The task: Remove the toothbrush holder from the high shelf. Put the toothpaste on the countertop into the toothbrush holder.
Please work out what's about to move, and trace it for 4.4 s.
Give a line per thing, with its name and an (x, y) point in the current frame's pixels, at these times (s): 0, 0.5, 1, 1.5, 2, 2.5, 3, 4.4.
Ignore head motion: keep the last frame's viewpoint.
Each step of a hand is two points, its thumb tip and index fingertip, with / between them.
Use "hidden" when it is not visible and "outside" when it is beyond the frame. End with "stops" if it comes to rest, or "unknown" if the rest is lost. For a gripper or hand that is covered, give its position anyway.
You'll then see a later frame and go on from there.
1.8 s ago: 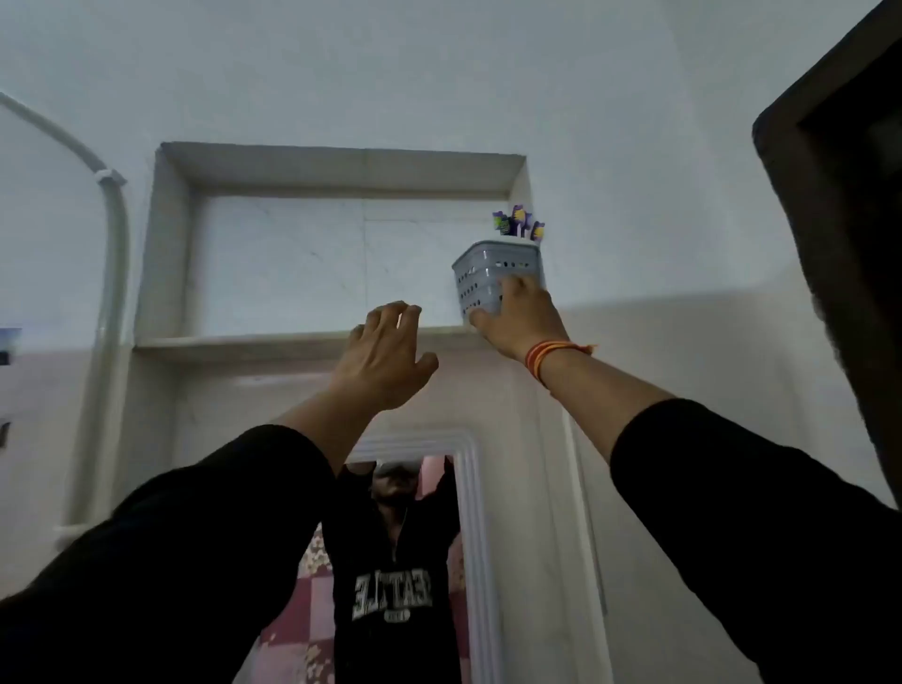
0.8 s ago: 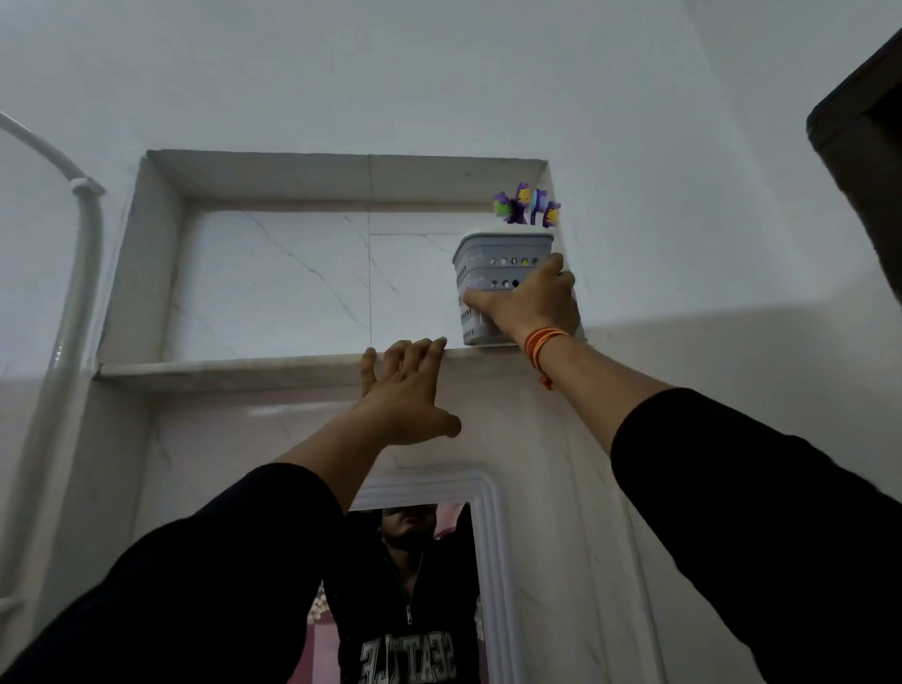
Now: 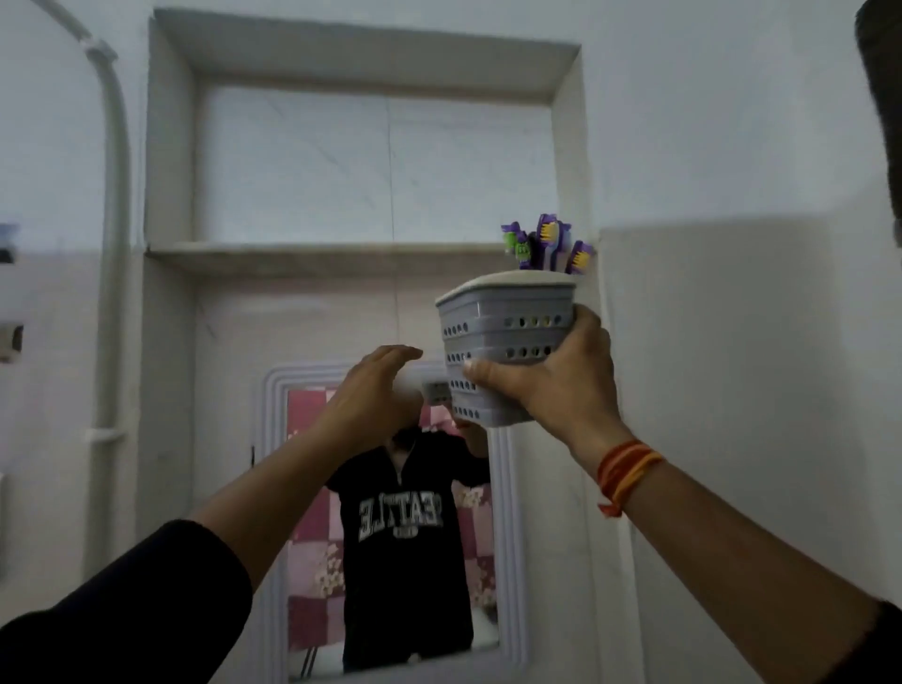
grey toothbrush holder with toothbrushes: (506, 346) (511, 666) outside outside outside outside outside outside
left hand: (416, 390)/(419, 349) outside/(445, 647) outside outside outside outside outside outside
right hand: (460, 371)/(548, 309) outside/(553, 627) outside outside outside outside outside outside

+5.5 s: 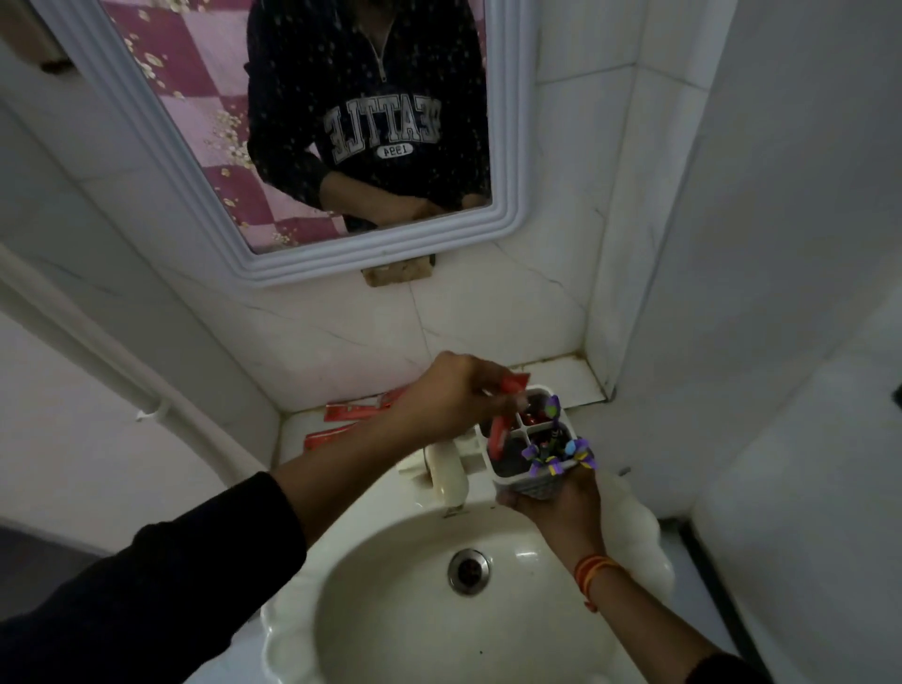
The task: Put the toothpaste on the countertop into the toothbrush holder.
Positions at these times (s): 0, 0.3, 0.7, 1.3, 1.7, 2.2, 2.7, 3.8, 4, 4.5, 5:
squeezed red toothpaste tube: (502, 419) (506, 454) (503, 456) (504, 461) (502, 459) (503, 459) (504, 459) hidden hidden hidden hidden
red toothpaste tube with white cap: (399, 396) (399, 396) (429, 383) (473, 410) (462, 418) (473, 396) (491, 382) (511, 453) stops
red toothpaste tube with red cap: (330, 437) (330, 437) (330, 437) (330, 437) (330, 437) (330, 437) (330, 437) (373, 427) (371, 426) (467, 412) (491, 416)
slim red toothpaste tube: (352, 412) (352, 412) (352, 412) (352, 412) (352, 412) (352, 412) (352, 412) (352, 412) (356, 411) (364, 411) (370, 410)
left hand: (523, 402)/(520, 388) (503, 427)/(507, 415) (421, 407)/(420, 389) (462, 352)/(466, 344) (455, 429)/(457, 414) (459, 402)/(463, 386) (485, 345)/(499, 330) (404, 423)/(391, 401) (411, 413)/(407, 388) (481, 407)/(487, 391) (392, 399)/(376, 392)

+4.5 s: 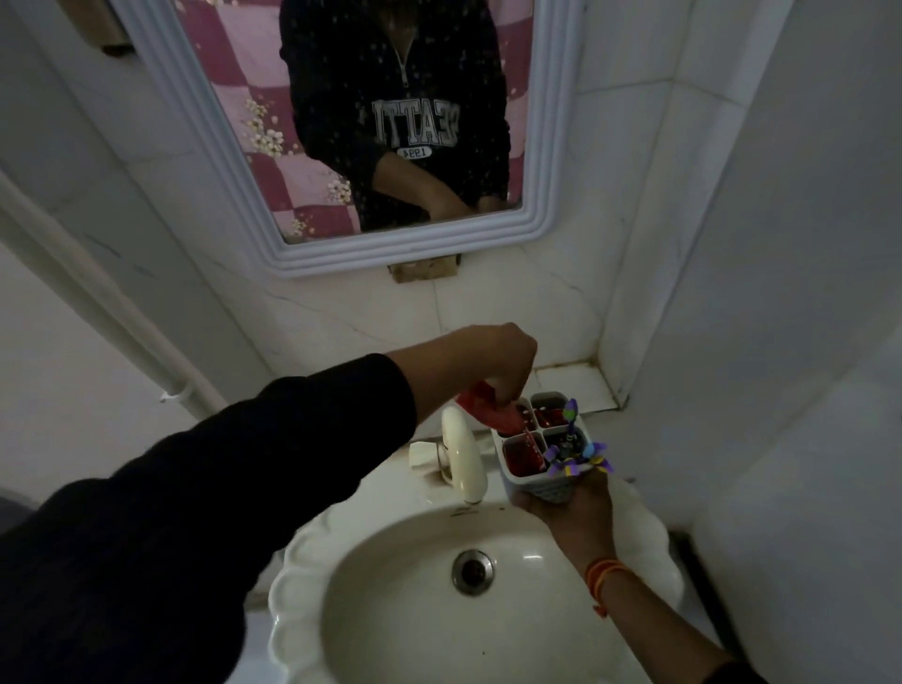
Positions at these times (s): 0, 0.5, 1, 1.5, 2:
red toothpaste tube with red cap: (490, 409) (511, 416) stops
slim red toothpaste tube: (386, 402) (388, 404) (405, 400) (535, 402) (553, 411)
left hand: (500, 407)/(504, 391) (408, 395)/(392, 388) (418, 407)/(408, 394) (529, 390)/(521, 366) (531, 358)/(500, 399)

